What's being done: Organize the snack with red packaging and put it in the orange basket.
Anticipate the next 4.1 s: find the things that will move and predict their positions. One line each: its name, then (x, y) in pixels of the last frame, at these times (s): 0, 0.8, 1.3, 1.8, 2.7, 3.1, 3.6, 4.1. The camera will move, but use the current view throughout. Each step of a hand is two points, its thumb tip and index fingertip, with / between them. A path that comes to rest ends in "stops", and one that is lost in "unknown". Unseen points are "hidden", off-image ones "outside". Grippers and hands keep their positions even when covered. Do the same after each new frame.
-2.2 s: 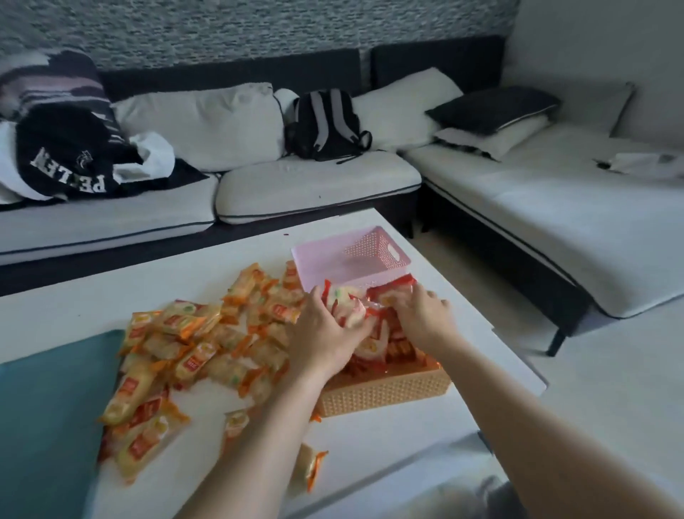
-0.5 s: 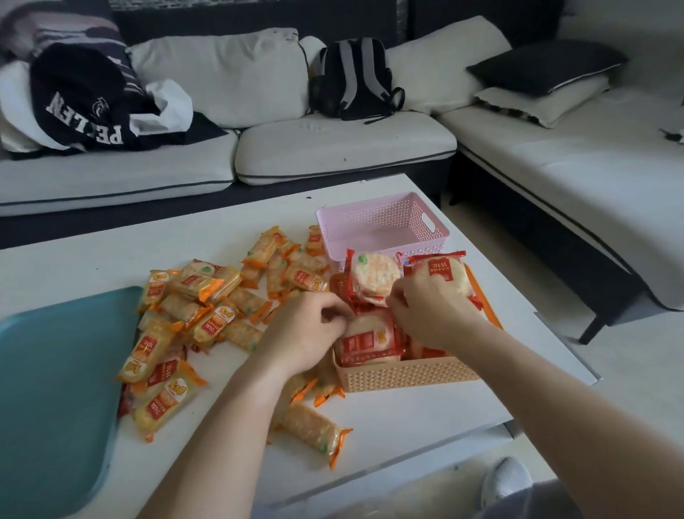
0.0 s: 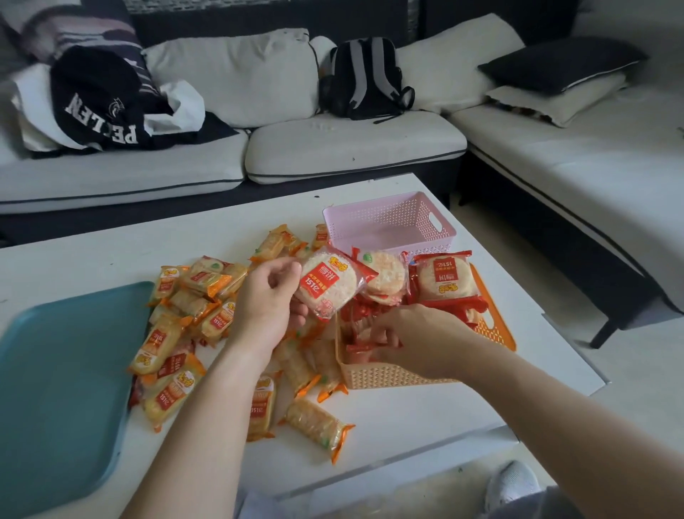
red-wrapped round rice cracker pack: (329, 281) (319, 297) (329, 306) (350, 299) (355, 320) hidden hidden hidden
red-wrapped round rice cracker pack: (366, 334) (371, 337) (380, 327) (387, 319) (377, 331) (375, 333) (367, 331) (354, 347)
left hand: (293, 263)/(298, 261) (309, 293)/(317, 287) (335, 314)/(318, 273) (360, 324)/(339, 296) (361, 330)/(360, 323) (361, 322)/(358, 331) (356, 317)/(354, 322) (367, 318)/(330, 318)
right hand: (364, 351)/(367, 341) (378, 329)/(364, 323) (385, 310)/(379, 300) (404, 304)/(394, 298) (372, 329)/(386, 328) (379, 324)/(384, 328) (367, 333)/(362, 333) (364, 342)/(365, 346)

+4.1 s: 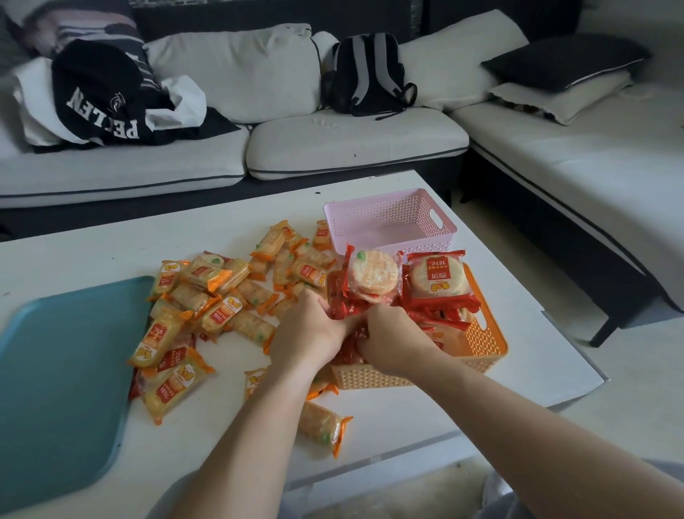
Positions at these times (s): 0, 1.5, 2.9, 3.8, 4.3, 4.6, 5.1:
red-wrapped round rice cracker pack: (374, 274) (364, 316) hidden hidden hidden hidden hidden
red-wrapped round rice cracker pack: hidden (380, 274) (380, 292) (373, 304) hidden hidden hidden
red-wrapped round rice cracker pack: (413, 345) (413, 345) (413, 345) (430, 332) (410, 329) (406, 326) (397, 331)
left hand: (366, 313)/(329, 313) (355, 320)/(369, 317) (395, 315)/(373, 275) (382, 317)/(369, 286) (400, 319)/(375, 306) (391, 310)/(382, 312) (406, 330)/(398, 304)
right hand: (363, 337)/(364, 341) (366, 325)/(388, 335) (396, 280)/(385, 267) (440, 314)/(425, 307) (429, 306)/(401, 304) (418, 306)/(397, 299) (439, 288)/(416, 283)

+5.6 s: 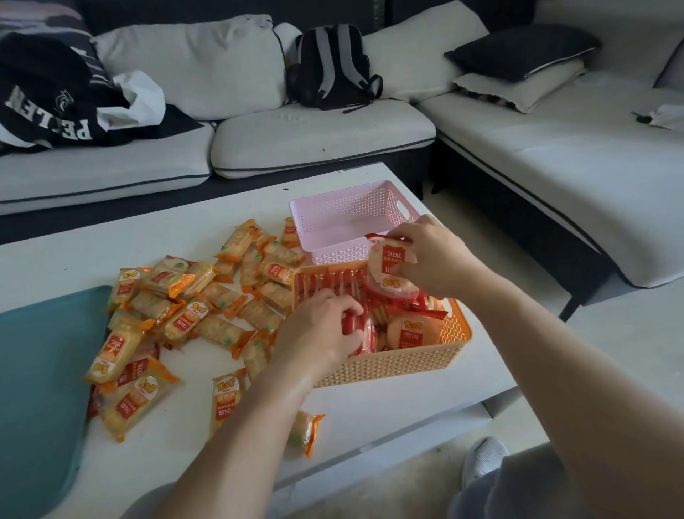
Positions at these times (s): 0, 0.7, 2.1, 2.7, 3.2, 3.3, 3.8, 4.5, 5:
red-wrapped round rice cracker pack: (392, 268) (381, 322) (386, 329) hidden hidden hidden hidden hidden hidden
red-wrapped round rice cracker pack: (415, 332) (415, 332) (419, 329) (402, 327) (397, 324) (397, 323) hidden hidden hidden
red-wrapped round rice cracker pack: hidden hidden (403, 272) (403, 272) (399, 272) (403, 271) (411, 279) (409, 313) (408, 317)
left hand: (364, 320)/(361, 302) (352, 314)/(376, 317) (378, 321)/(381, 316) (369, 311)/(377, 303) (392, 329)/(393, 294) (390, 330)/(394, 293) (408, 319)/(398, 319) (393, 308)/(373, 329) (400, 308)/(377, 331)
right hand: (394, 263)/(387, 231) (403, 303)/(374, 299) (434, 320)/(429, 313) (424, 315)/(391, 321) (423, 270)/(406, 266) (413, 265)/(413, 238) (414, 281)/(414, 247) (432, 294)/(396, 292) (427, 300)/(391, 289)

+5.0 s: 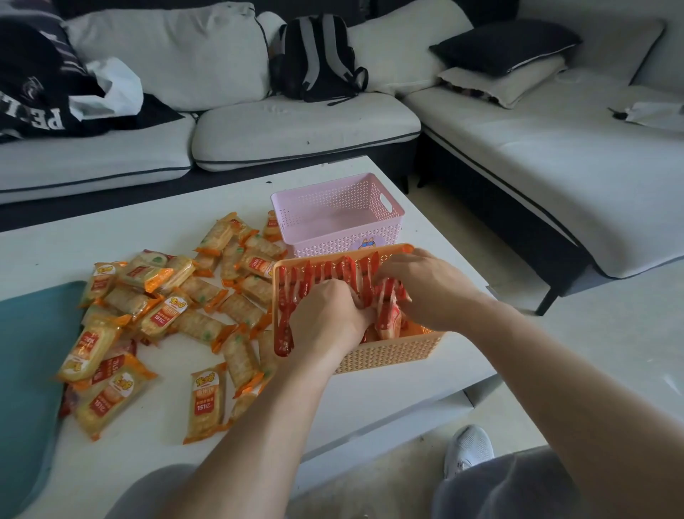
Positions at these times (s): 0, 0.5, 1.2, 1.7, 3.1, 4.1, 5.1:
red-wrapped round rice cracker pack: (388, 308) (389, 320) (384, 313) (376, 317) hidden hidden hidden
red-wrapped round rice cracker pack: (107, 367) (107, 367) (107, 367) hidden (80, 385) (63, 337) (36, 348)
left hand: (380, 300)/(358, 323) (384, 306)/(366, 310) (376, 305)/(372, 308) (147, 358)/(156, 354) (77, 381)/(110, 358) (76, 324)/(86, 323) (12, 318)/(70, 316)
right hand: (407, 291)/(371, 281) (398, 302)/(404, 318) (392, 309)/(399, 323) (232, 374)/(235, 360) (103, 357)/(134, 322) (129, 325)/(134, 309) (95, 315)/(84, 288)

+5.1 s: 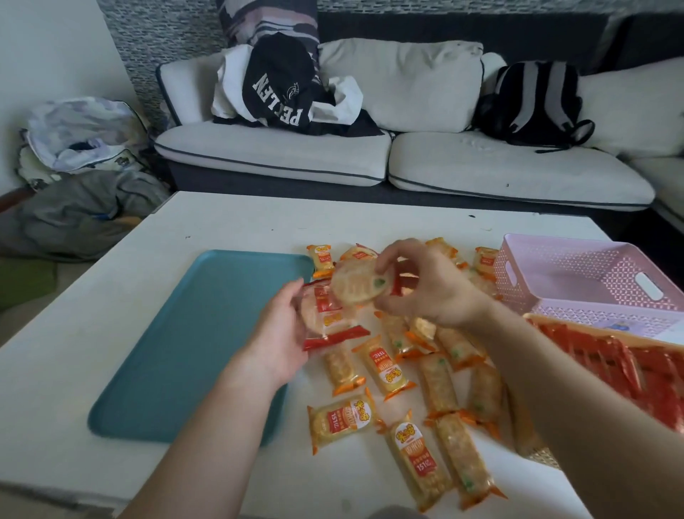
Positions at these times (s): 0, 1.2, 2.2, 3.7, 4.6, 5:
red-wrapped round rice cracker pack: (326, 315) (305, 278) (545, 277) hidden outside outside
red-wrapped round rice cracker pack: (361, 280) (300, 258) (560, 276) outside outside outside
red-wrapped round rice cracker pack: hidden (358, 262) (612, 301) outside outside outside
left hand: (307, 279)/(336, 293) (306, 251)/(303, 254) (529, 268)/(510, 257) outside outside outside
right hand: (378, 305)/(379, 278) (361, 239)/(366, 247) (628, 299)/(623, 292) outside outside outside

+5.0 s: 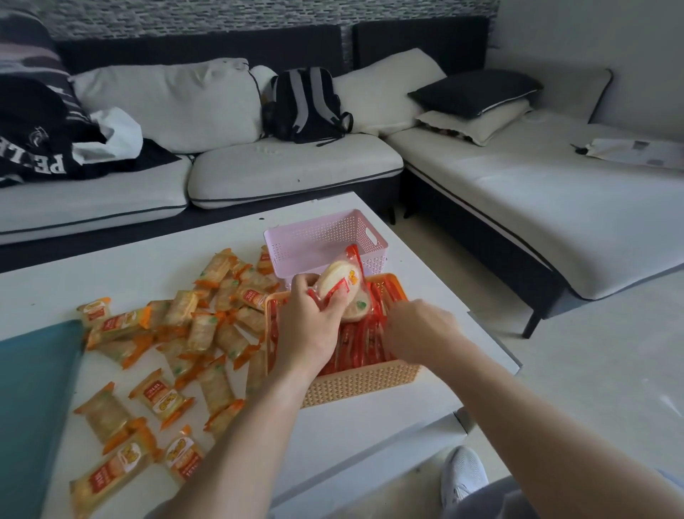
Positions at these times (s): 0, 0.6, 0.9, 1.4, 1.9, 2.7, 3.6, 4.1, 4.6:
orange woven plastic basket: (345, 355) (345, 355) (345, 355) (345, 355) (345, 355) (345, 355) (345, 355) (345, 355) (324, 341)
red-wrapped round rice cracker pack: (338, 280) (416, 314) (409, 336) (407, 340) hidden hidden hidden hidden hidden
red-wrapped round rice cracker pack: (357, 305) (356, 302) (357, 306) (351, 278) (407, 294) (404, 324) (403, 331) (399, 335) hidden
left hand: (342, 284)/(329, 280) (360, 303)/(358, 290) (361, 324)/(357, 300) (340, 278)/(339, 278) (403, 303)/(388, 295) (376, 333)/(371, 348) (376, 330)/(373, 338) (379, 326)/(382, 315) (255, 331)/(257, 344)
right hand: (395, 324)/(397, 331) (436, 298)/(410, 300) (413, 324)/(391, 334) (406, 311)/(408, 306) (414, 285)/(417, 279) (408, 308)/(416, 305) (395, 330)/(420, 321) (400, 328)/(414, 334) (375, 287)/(377, 307)

